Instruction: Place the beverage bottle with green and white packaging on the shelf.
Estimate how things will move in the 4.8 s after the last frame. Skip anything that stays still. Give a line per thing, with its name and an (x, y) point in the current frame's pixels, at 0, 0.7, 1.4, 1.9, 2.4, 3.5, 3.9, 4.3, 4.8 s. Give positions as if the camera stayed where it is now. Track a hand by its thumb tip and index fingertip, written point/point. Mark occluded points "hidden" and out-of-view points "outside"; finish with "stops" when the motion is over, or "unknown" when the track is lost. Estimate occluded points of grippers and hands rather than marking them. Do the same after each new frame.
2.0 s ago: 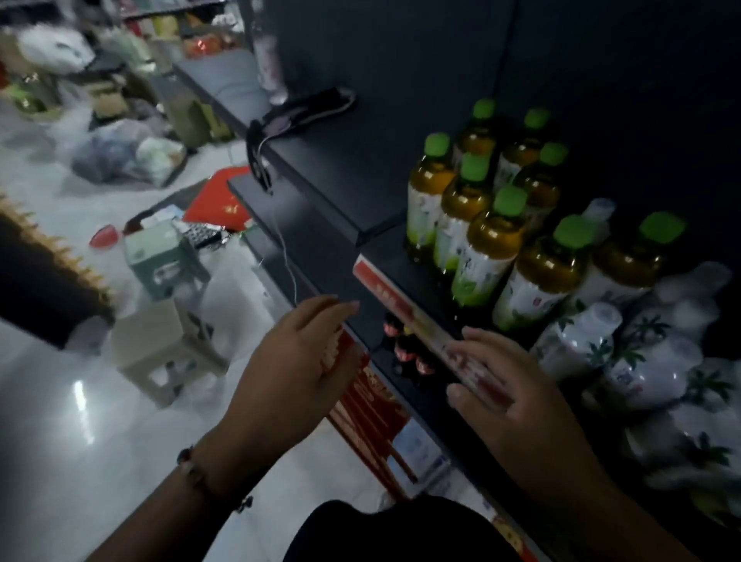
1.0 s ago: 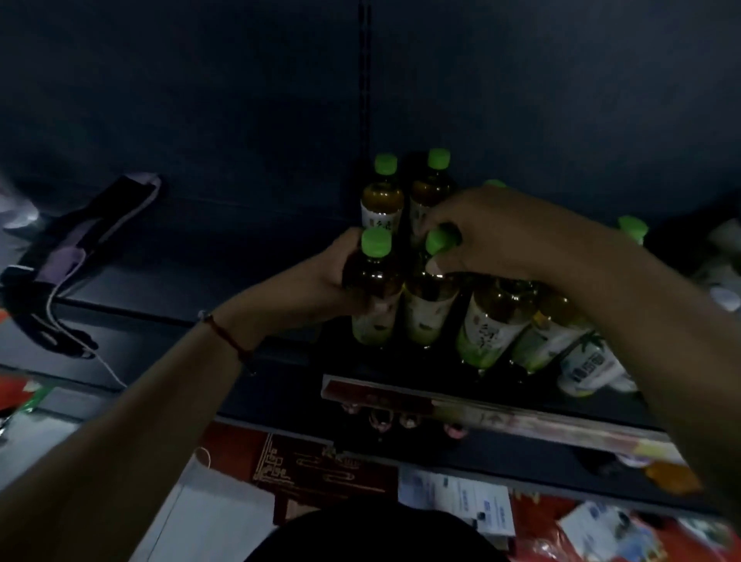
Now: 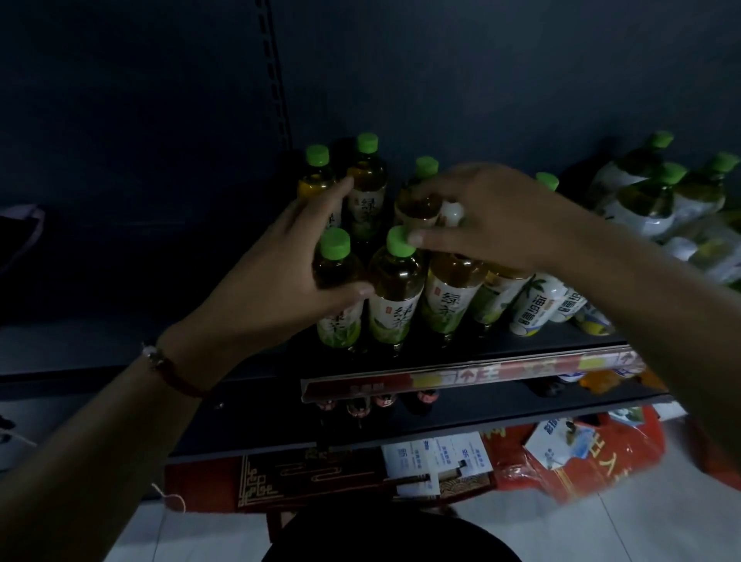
small green tea bottle: (338, 292) (356, 315) (337, 289) stops
small green tea bottle: (496, 292) (506, 265) (471, 76) (310, 224) (315, 223) (327, 217) stops
small green tea bottle: (419, 203) (419, 203) hidden hidden (416, 205) (380, 223) stops
small green tea bottle: (365, 185) (365, 185) (365, 185) (365, 185) (365, 185) (379, 183) (433, 218) stops
left hand: (376, 289)/(351, 173) (409, 291)/(413, 201) (355, 287)/(334, 235) (350, 295)/(329, 242) (292, 209)/(323, 203) (328, 201)/(341, 187) (327, 203)/(338, 185) (325, 198)/(336, 188) (334, 176)/(333, 155)
right hand: (410, 239)/(407, 199) (498, 228)/(485, 191) outside (295, 218)/(317, 208) (402, 173)/(409, 153) (391, 163)/(394, 151) (441, 190)/(435, 172) (439, 207)/(426, 187) (512, 200)/(518, 191)

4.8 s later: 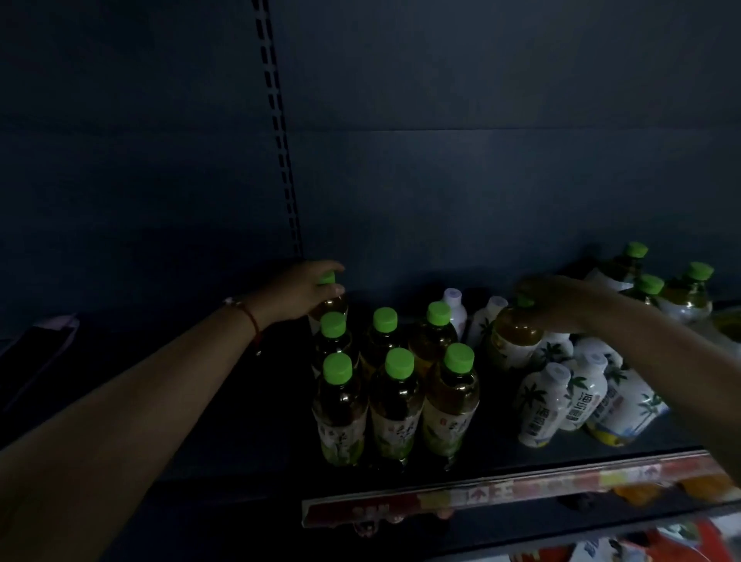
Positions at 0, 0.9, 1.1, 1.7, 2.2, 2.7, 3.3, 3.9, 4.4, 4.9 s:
small green tea bottle: (450, 402) (450, 402) (450, 402) (450, 402) (438, 410) (446, 393) stops
small green tea bottle: (515, 334) (397, 256) (364, 294) (370, 298) stops
small white coconut drink bottle: (543, 404) (543, 404) (543, 404) (543, 404) hidden hidden (555, 389) (513, 414) (510, 398) hidden
small white coconut drink bottle: (582, 392) (582, 392) hidden hidden hidden hidden (589, 390) (602, 415) (592, 413) (588, 414)
small white coconut drink bottle: hidden hidden hidden hidden hidden hidden (627, 413) (627, 413) (614, 407) (600, 410)
left hand: (342, 291)/(342, 271) (330, 291)/(332, 266) (312, 312)/(317, 284) (348, 413)/(329, 326) (356, 430)/(342, 348) (393, 407)/(394, 339) (588, 412)/(566, 348) (550, 422)/(520, 364) (597, 426)/(571, 361) (583, 421)/(558, 363)
right hand: (506, 314)/(511, 303) (402, 231)/(405, 216) (363, 286)/(362, 270) (359, 349)/(357, 323) (400, 404)/(381, 335) (451, 400)/(441, 329) (604, 372)/(585, 348) (593, 398)/(577, 373) (638, 396)/(627, 373) (616, 349)/(598, 337)

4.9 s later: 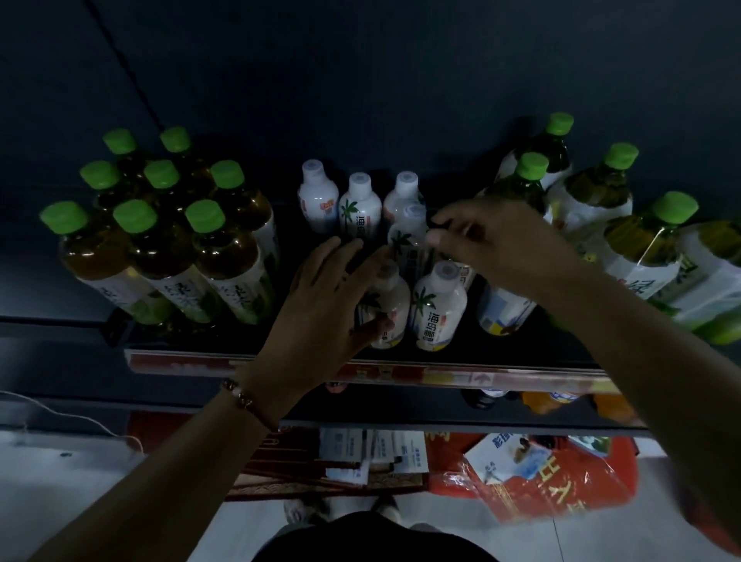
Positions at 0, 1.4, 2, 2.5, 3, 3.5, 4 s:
small white coconut drink bottle: (455, 240) (455, 240) (455, 240) (455, 240) (458, 251) (429, 251) (430, 249)
small white coconut drink bottle: (359, 209) (392, 237) (379, 242) stops
left hand: (384, 314)/(375, 249) (336, 303)/(335, 261) (327, 309)/(333, 260) (383, 318)/(382, 251) (380, 317)/(378, 255) stops
right hand: (429, 236)/(429, 224) (388, 224)/(379, 217) (387, 303)/(375, 260) (445, 304)/(439, 254) (461, 237)/(447, 213) (429, 240)/(420, 223) (507, 277)/(515, 257)

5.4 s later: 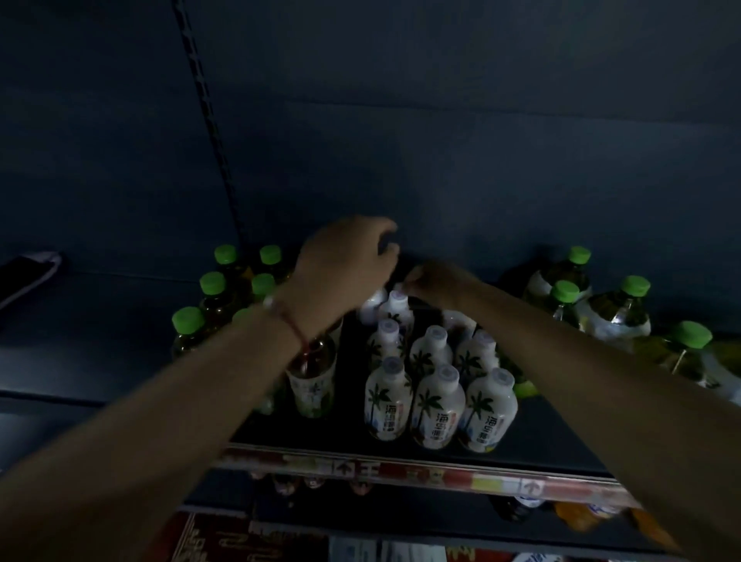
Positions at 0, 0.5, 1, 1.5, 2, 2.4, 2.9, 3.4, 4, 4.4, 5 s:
small white coconut drink bottle: (487, 411) (487, 411) (487, 411) (487, 411) (487, 411) (481, 411) (476, 411) (477, 410) (477, 410) (475, 409) (469, 399)
small white coconut drink bottle: (396, 311) (425, 314) stops
small white coconut drink bottle: (370, 304) (368, 294) (384, 310) stops
small white coconut drink bottle: (457, 322) (440, 311) (445, 265) (463, 314) stops
large green tea bottle: (650, 376) (650, 376) (650, 376) (650, 376) (650, 376) (650, 376) (650, 376) (650, 376) (650, 376) (650, 376) (635, 389)
left hand: (396, 241)/(395, 222) (379, 285)/(361, 287) (444, 227)/(438, 228) (461, 397)/(461, 336) (440, 419)/(439, 358) (424, 430)/(439, 361) (412, 425)/(411, 357) (396, 402)/(393, 347) (395, 404)/(395, 349) (389, 405)/(390, 349) (566, 334)/(544, 269)
right hand: (398, 289)/(412, 295) (431, 315)/(437, 310) (423, 258)/(431, 220) (452, 318)/(462, 310) (463, 329)/(463, 301) (485, 414)/(472, 364) (483, 415)/(470, 360) (470, 352)/(472, 331) (473, 346)/(474, 325) (474, 415)/(470, 357) (638, 350)/(645, 312)

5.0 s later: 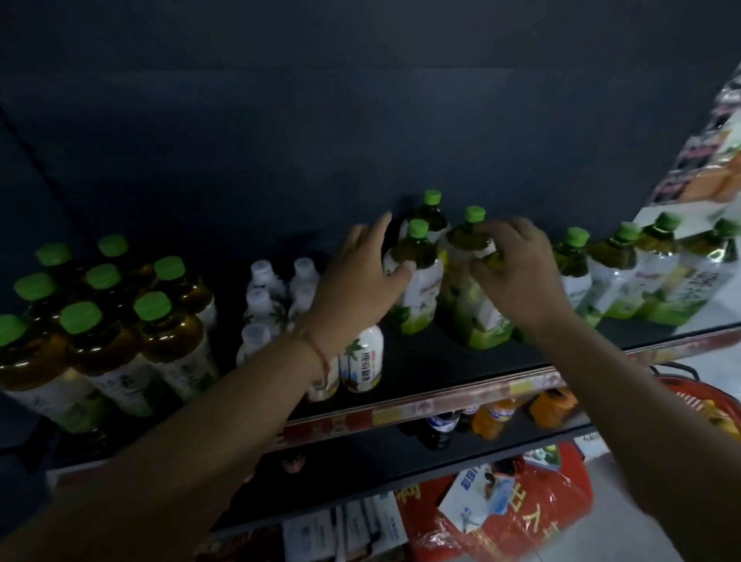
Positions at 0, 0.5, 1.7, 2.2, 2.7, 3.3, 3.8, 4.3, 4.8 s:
large green tea bottle: (412, 278) (421, 303) (458, 310) (451, 311) (448, 316) (442, 314) stops
large green tea bottle: (567, 276) (567, 276) (544, 289) (543, 297) (545, 306) stops
large green tea bottle: (465, 249) (465, 249) (465, 249) (465, 249) (466, 249) (417, 262) (409, 259) stops
large green tea bottle: (425, 222) (425, 222) (425, 222) (425, 222) (425, 222) (425, 222) (428, 228) (453, 255) (465, 260)
left hand: (410, 259)/(385, 207) (440, 277)/(420, 236) (516, 302)/(489, 245) (508, 304)/(483, 249) (472, 301)/(439, 248) (459, 309)/(440, 252) (461, 309)/(439, 254) (458, 313)/(437, 252) (462, 307)/(434, 251)
right hand: (471, 261)/(474, 229) (501, 265)/(504, 240) (558, 259)/(552, 242) (560, 272)/(543, 247) (473, 231)/(458, 216) (419, 249)/(412, 240) (404, 182)/(407, 176) (453, 224)/(453, 220) (466, 234)/(458, 218)

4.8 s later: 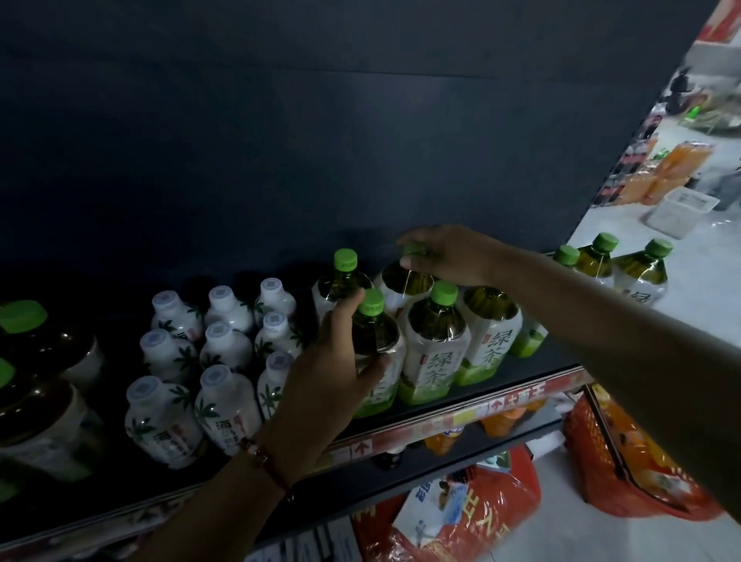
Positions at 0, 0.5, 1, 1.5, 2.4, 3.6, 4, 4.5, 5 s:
large green tea bottle: (433, 344) (431, 346) (441, 335) (452, 329) stops
large green tea bottle: (486, 334) (486, 334) (488, 323) (499, 321) (499, 321) (508, 318) (502, 318) (508, 316) (501, 320)
large green tea bottle: (565, 297) (565, 297) (565, 297) (567, 302) (468, 266) (454, 266) stops
large green tea bottle: (592, 262) (592, 262) (592, 262) (592, 262) (592, 262) (584, 287) (568, 288) (555, 295) (506, 210)
left hand: (393, 350)/(361, 286) (388, 354)/(361, 289) (454, 353)/(445, 284) (503, 323)/(464, 285) (470, 323)/(458, 296) (527, 304)/(494, 264) (518, 311)/(491, 269) (527, 316)/(502, 264) (403, 236)/(353, 220)
right hand: (401, 261)/(395, 241) (441, 346)/(409, 280) (483, 300)/(487, 268) (554, 273)/(544, 240) (463, 251)/(449, 234) (594, 256)/(595, 231) (575, 254)/(566, 234) (560, 265)/(567, 270) (505, 183)/(503, 173)

